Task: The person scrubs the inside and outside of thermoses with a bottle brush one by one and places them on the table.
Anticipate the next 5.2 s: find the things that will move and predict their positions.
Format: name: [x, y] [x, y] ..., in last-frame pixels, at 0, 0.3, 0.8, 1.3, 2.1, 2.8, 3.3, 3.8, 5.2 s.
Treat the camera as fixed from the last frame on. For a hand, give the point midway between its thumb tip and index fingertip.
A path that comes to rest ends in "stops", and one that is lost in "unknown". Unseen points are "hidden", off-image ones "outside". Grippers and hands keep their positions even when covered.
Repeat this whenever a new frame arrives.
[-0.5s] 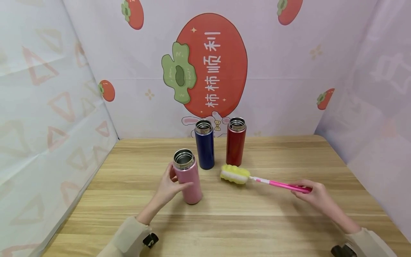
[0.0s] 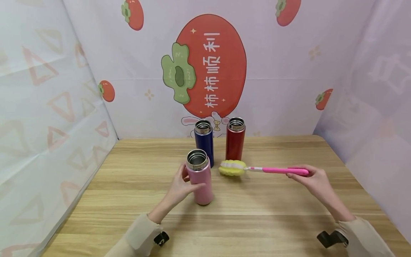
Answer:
pink thermos: [201, 179] [208, 181] [220, 185] stops
pink-handled sponge bottle brush: [262, 169] [258, 163] [254, 156] [254, 152] [266, 139] [284, 110] [278, 103] [260, 112] [223, 125]
left hand: [199, 173] [207, 175] [219, 179] [223, 180] stops
right hand: [292, 173] [287, 162] [280, 151] [279, 143] [289, 109] [316, 68] [315, 58] [289, 64] [221, 90]

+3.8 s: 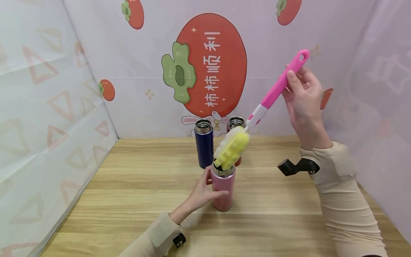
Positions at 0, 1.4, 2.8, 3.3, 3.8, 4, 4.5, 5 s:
pink thermos: [223, 185] [223, 185] [223, 185] [223, 186] [217, 181] [215, 182] [202, 182] [199, 181]
pink-handled sponge bottle brush: [260, 111] [224, 125] [223, 164] [229, 167] [230, 171] [229, 173] [234, 169] [252, 163]
left hand: [224, 179] [223, 179] [223, 179] [224, 181] [218, 184] [215, 185] [209, 183] [207, 181]
right hand: [290, 64] [222, 89] [221, 144] [233, 147] [250, 156] [250, 161] [262, 157] [287, 148]

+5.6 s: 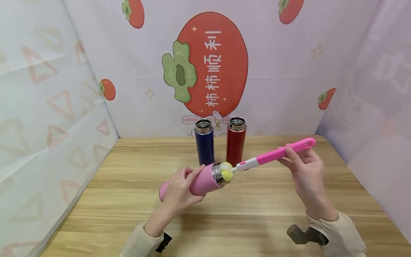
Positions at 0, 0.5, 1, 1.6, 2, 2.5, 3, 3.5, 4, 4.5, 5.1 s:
pink-handled sponge bottle brush: [254, 162] [247, 164] [227, 170] [232, 171] [248, 166] [255, 165] [247, 167] [241, 169] [226, 176] [235, 174] [255, 170]
right hand: [290, 147] [281, 151] [256, 161] [266, 159] [283, 150] [290, 149] [280, 152] [273, 158] [255, 168] [270, 163] [294, 156]

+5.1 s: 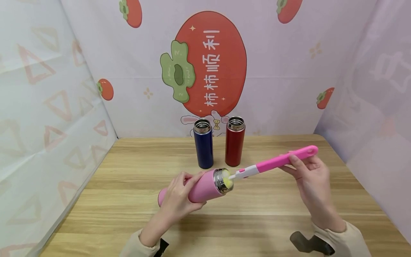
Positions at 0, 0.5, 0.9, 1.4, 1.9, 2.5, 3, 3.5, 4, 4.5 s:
pink thermos: [195, 189] [192, 189] [193, 189] [197, 190] [201, 190] [199, 191] [197, 192] [195, 193] [189, 193] [186, 193]
pink-handled sponge bottle brush: [254, 170] [258, 166] [253, 168] [233, 176] [230, 178] [234, 178] [244, 175] [248, 174] [255, 171] [260, 169]
left hand: [204, 189] [203, 188] [204, 188] [207, 188] [211, 189] [209, 191] [207, 192] [205, 193] [199, 192] [196, 193]
right hand: [293, 155] [296, 153] [289, 154] [267, 165] [260, 170] [269, 166] [278, 161] [283, 160] [291, 157] [296, 156]

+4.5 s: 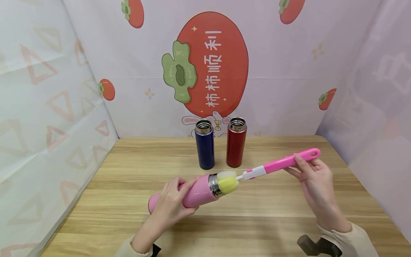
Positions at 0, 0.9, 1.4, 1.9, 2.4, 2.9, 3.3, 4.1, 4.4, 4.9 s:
pink thermos: [187, 194] [183, 194] [175, 193] [178, 193] [182, 195] [185, 196] [187, 196] [184, 194] stops
pink-handled sponge bottle brush: [261, 171] [271, 167] [282, 162] [271, 161] [268, 157] [269, 155] [268, 154] [269, 167] [271, 171] [273, 174]
left hand: [197, 194] [194, 192] [185, 192] [188, 192] [192, 194] [195, 195] [198, 196] [195, 193] stops
right hand: [298, 157] [311, 153] [323, 150] [308, 148] [305, 144] [307, 143] [308, 144] [308, 150] [310, 152] [310, 153]

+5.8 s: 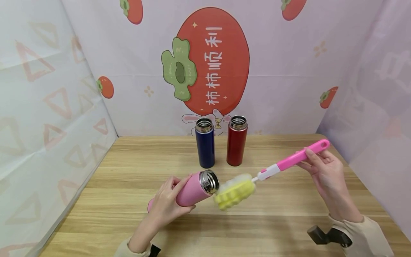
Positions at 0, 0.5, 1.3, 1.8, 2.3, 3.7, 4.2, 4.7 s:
pink thermos: [184, 193] [186, 196] [191, 197] [197, 198] [201, 199] [199, 189] [202, 194] [201, 198]
pink-handled sponge bottle brush: [273, 170] [274, 163] [278, 165] [268, 160] [257, 146] [247, 182] [251, 163] [258, 147]
left hand: [193, 193] [194, 195] [190, 183] [191, 176] [194, 173] [189, 166] [192, 169] [193, 171]
right hand: [309, 150] [311, 149] [314, 147] [305, 145] [294, 134] [274, 156] [282, 144] [294, 135]

